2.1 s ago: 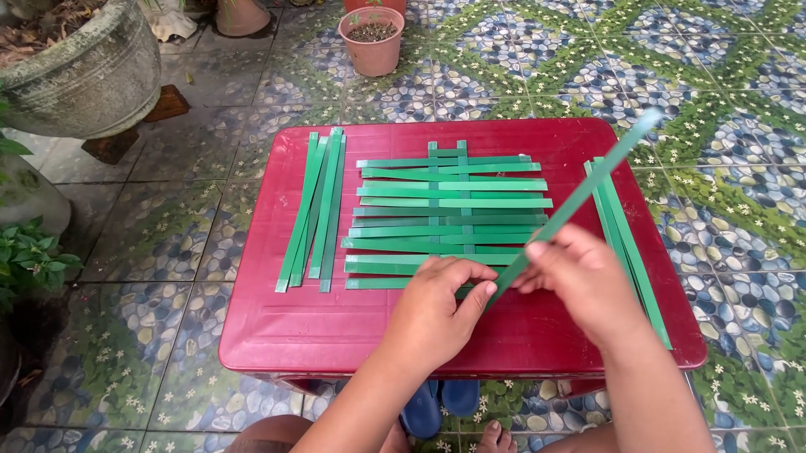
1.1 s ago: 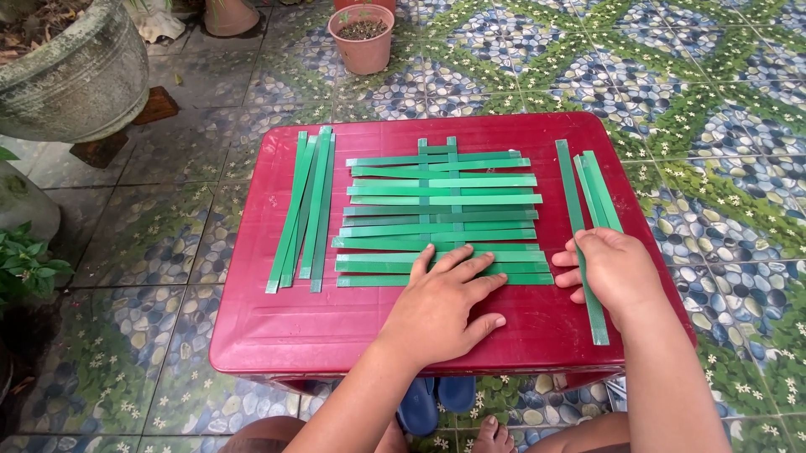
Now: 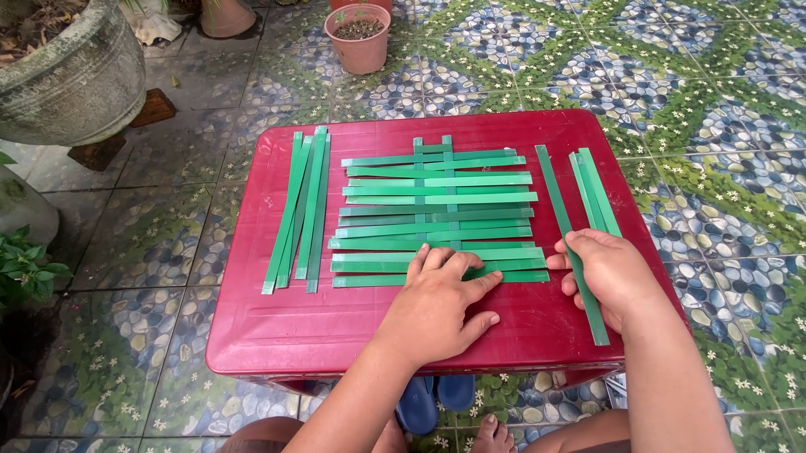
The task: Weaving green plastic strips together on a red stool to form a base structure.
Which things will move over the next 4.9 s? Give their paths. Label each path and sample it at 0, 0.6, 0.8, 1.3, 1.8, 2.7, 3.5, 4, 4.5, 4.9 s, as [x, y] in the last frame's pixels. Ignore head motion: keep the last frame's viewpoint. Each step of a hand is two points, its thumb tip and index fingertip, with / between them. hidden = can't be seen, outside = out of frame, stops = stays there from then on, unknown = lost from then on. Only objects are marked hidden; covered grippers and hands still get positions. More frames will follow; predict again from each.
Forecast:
green plastic strip: [570, 243] [574, 236] [572, 237] [574, 242] [560, 239] [558, 239] [560, 236] [568, 228] [566, 222] [570, 228]
left hand: [497, 315]/[498, 276] [493, 316]/[497, 278] [494, 316]/[500, 277] [493, 316]/[497, 281] [494, 316]/[499, 279] [498, 317]/[502, 277] [491, 310]/[498, 274] [472, 304]/[476, 269] stops
right hand: [570, 233]/[554, 247] [577, 235]/[564, 245] [576, 236]/[562, 246] [574, 237]/[560, 246] [562, 236]/[548, 245] [559, 235]/[548, 240] [560, 236]/[551, 238] [567, 234]/[555, 241] [569, 230]/[554, 232] [574, 240]/[572, 232]

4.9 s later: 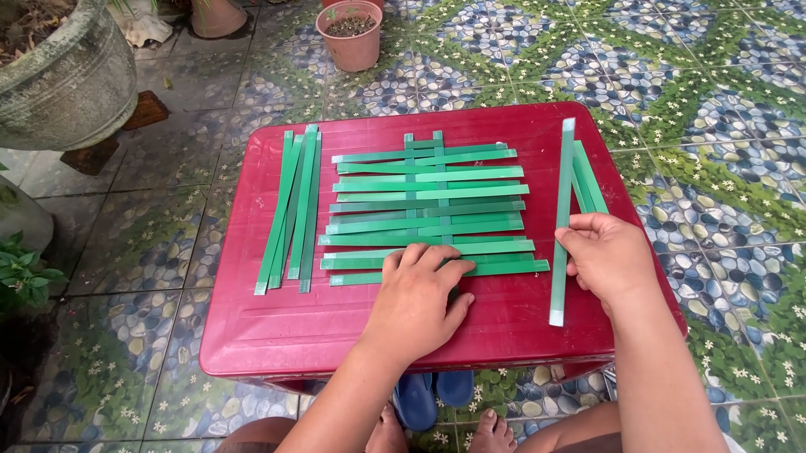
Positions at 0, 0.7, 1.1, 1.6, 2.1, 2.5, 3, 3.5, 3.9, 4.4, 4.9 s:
green plastic strip: [563, 223] [551, 234] [543, 239] [539, 242] [537, 242] [538, 243] [537, 243] [537, 243] [530, 245] stops
left hand: [465, 298]/[467, 269] [483, 300]/[486, 274] [483, 273]/[481, 266] [483, 263]/[481, 264] [480, 264]/[473, 259] [494, 271]/[479, 256] [492, 265]/[477, 252] [493, 262]/[477, 252] [492, 261]/[477, 255] [482, 275]/[481, 248] [478, 290]/[479, 263]
right hand: [567, 235]/[565, 227] [550, 250]/[567, 223] [546, 260]/[547, 233] [551, 268]/[541, 242] [549, 267]/[539, 242] [549, 266]/[539, 243] [549, 266]/[539, 243] [546, 269]/[536, 242] [540, 278]/[533, 243] [532, 284]/[529, 239] [532, 284]/[530, 238]

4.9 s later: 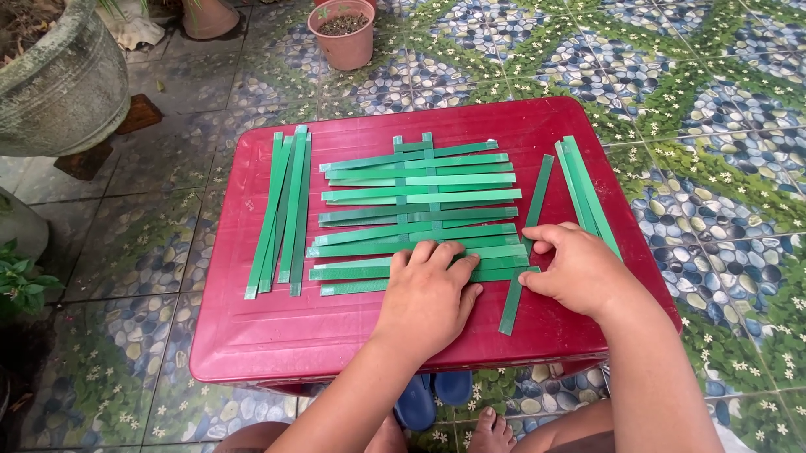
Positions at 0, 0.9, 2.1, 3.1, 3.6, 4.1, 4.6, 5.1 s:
green plastic strip: [526, 243] [526, 241] [526, 241] [528, 241] [525, 242] [506, 238] stops
left hand: [476, 287]/[476, 260] [487, 290]/[479, 256] [499, 301]/[486, 255] [506, 309]/[487, 255] [505, 307]/[500, 253] stops
right hand: [530, 279]/[527, 233] [522, 281]/[531, 226] [522, 277]/[528, 221] [515, 263]/[523, 238] [530, 247]/[520, 234] stops

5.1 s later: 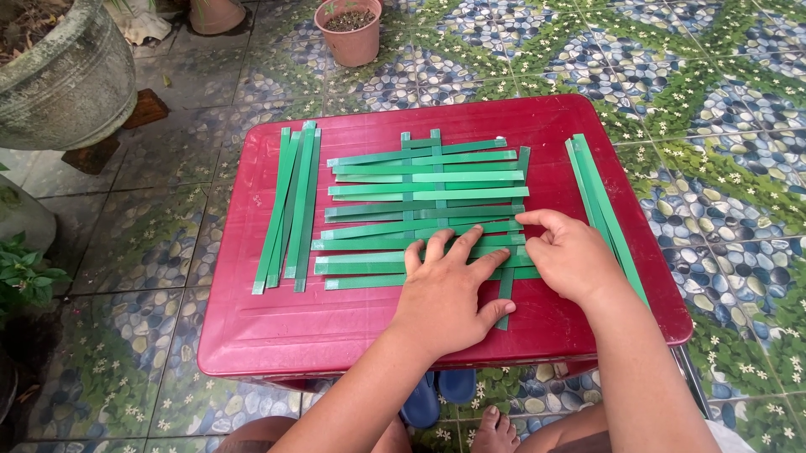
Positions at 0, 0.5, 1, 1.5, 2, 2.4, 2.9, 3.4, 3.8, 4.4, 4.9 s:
left hand: [508, 304]/[504, 255] [508, 304]/[487, 245] [510, 306]/[485, 242] [512, 307]/[492, 241] [513, 310]/[483, 237] [513, 309]/[492, 237] [514, 305]/[521, 268] [513, 306]/[519, 266] [515, 306]/[519, 266] [516, 303]/[520, 262] [513, 301]/[524, 268]
right hand: [543, 245]/[523, 224] [540, 248]/[520, 223] [540, 247]/[523, 226] [538, 252]/[516, 226] [532, 253]/[508, 230] [533, 243]/[520, 221] [535, 223]/[521, 212] [534, 218]/[521, 208] [540, 225]/[522, 207] [521, 222]/[520, 216] [509, 230]/[518, 221]

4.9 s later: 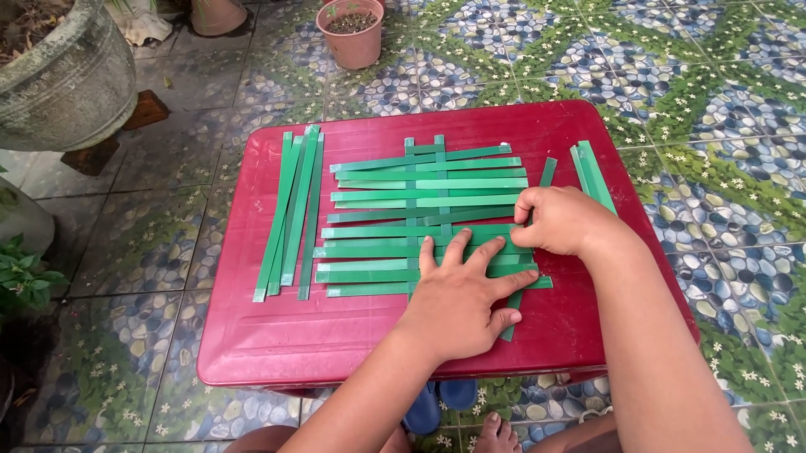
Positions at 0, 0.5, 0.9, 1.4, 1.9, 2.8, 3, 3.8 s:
left hand: [518, 311]/[530, 277] [520, 315]/[529, 282] [524, 324]/[525, 286] [511, 293]/[513, 253] [491, 253]/[491, 213] [500, 256]/[490, 222] [502, 256]/[494, 222] [506, 253]/[485, 207]
right hand: [514, 237]/[523, 227] [515, 238]/[526, 227] [516, 236]/[525, 227] [533, 221]/[536, 211] [510, 258]/[515, 223] [504, 277]/[528, 220] [503, 277]/[526, 219] [502, 275]/[518, 211]

